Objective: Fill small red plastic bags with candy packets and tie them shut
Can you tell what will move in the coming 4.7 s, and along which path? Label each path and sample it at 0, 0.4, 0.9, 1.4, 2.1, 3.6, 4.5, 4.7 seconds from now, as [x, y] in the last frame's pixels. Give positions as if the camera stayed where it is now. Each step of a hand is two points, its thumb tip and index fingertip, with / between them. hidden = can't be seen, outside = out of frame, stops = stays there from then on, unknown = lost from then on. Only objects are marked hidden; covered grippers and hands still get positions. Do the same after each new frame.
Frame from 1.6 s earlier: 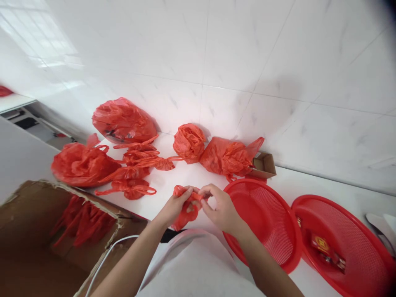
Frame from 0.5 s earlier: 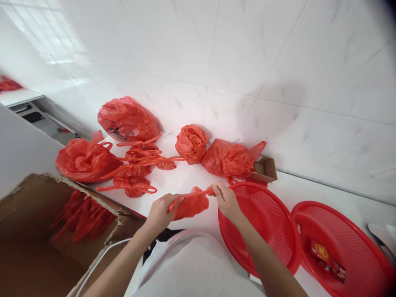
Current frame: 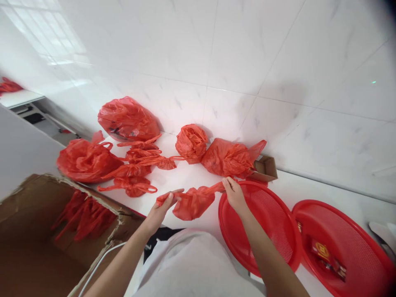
small filled red plastic bag: [193, 204] [184, 218] [182, 228] [156, 234] [96, 231] [80, 209] stops
small filled red plastic bag: [136, 187] [136, 187] [136, 187] [136, 187] [136, 187] [136, 187] [106, 245] [121, 236]
left hand: [173, 193]/[183, 197] [179, 197]/[185, 201] [176, 222]/[176, 227] [130, 216]/[137, 226] [67, 236]/[65, 223] [107, 200]/[113, 193] [104, 237]/[106, 234] [116, 232]/[121, 229]
right hand: [224, 179]/[224, 188] [194, 219]/[191, 217] [188, 227]/[192, 229] [164, 212]/[162, 217] [53, 220]/[51, 228] [170, 191]/[171, 190] stops

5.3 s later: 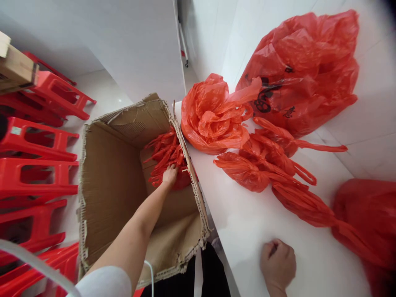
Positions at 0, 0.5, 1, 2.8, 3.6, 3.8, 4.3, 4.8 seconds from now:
small filled red plastic bag: [180, 195] [180, 187] [180, 183] [177, 185] stops
small filled red plastic bag: [245, 172] [245, 172] [245, 172] [181, 198] stops
small filled red plastic bag: [257, 153] [257, 153] [257, 153] [257, 153] [254, 157] [261, 166] [167, 222] [188, 209]

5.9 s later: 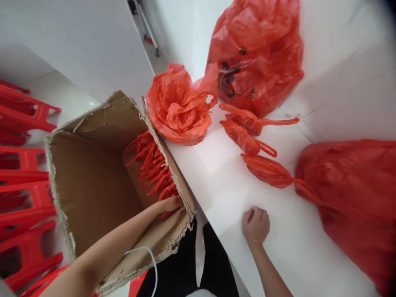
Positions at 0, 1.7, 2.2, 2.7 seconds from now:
small filled red plastic bag: [243, 138] [115, 155] [124, 146] [122, 138]

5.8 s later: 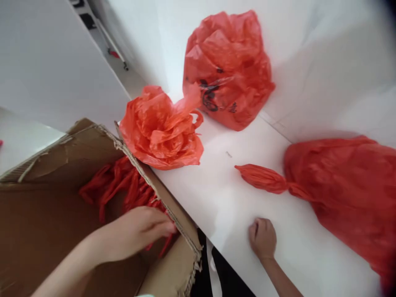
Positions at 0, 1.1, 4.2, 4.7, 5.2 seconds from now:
small filled red plastic bag: [264, 179] [90, 238] hidden hidden hidden
left hand: [166, 223]/[167, 230] [107, 221]/[104, 222] unknown

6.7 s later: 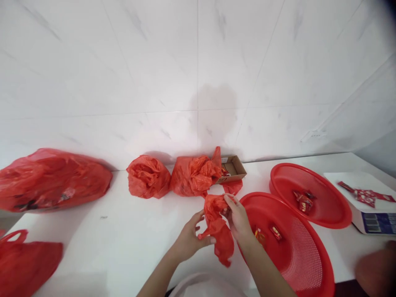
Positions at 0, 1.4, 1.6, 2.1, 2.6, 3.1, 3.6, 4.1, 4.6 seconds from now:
small red plastic bag: [218, 227] [176, 248] [175, 249] [186, 262] [196, 239] [200, 242] [215, 256] [213, 257] [217, 259]
small red and white candy packet: [243, 239] [243, 239] [243, 239] [243, 239] [243, 239] [243, 239] [243, 239] [243, 239] [243, 225]
left hand: [215, 240]/[210, 207] [170, 251]/[161, 255] [169, 250]/[159, 254] [155, 252]/[168, 244] [169, 250]/[169, 237] [174, 242]/[171, 230] [185, 257]/[189, 239] [182, 256]/[184, 233] [185, 254]/[185, 233]
right hand: [225, 196]/[225, 197] [192, 261]/[184, 253] [190, 246]/[184, 240] [197, 259]/[203, 271] [214, 254]/[212, 234] [235, 228]/[230, 213] [248, 239]/[241, 226] [245, 230]/[243, 223] [242, 227]/[243, 215]

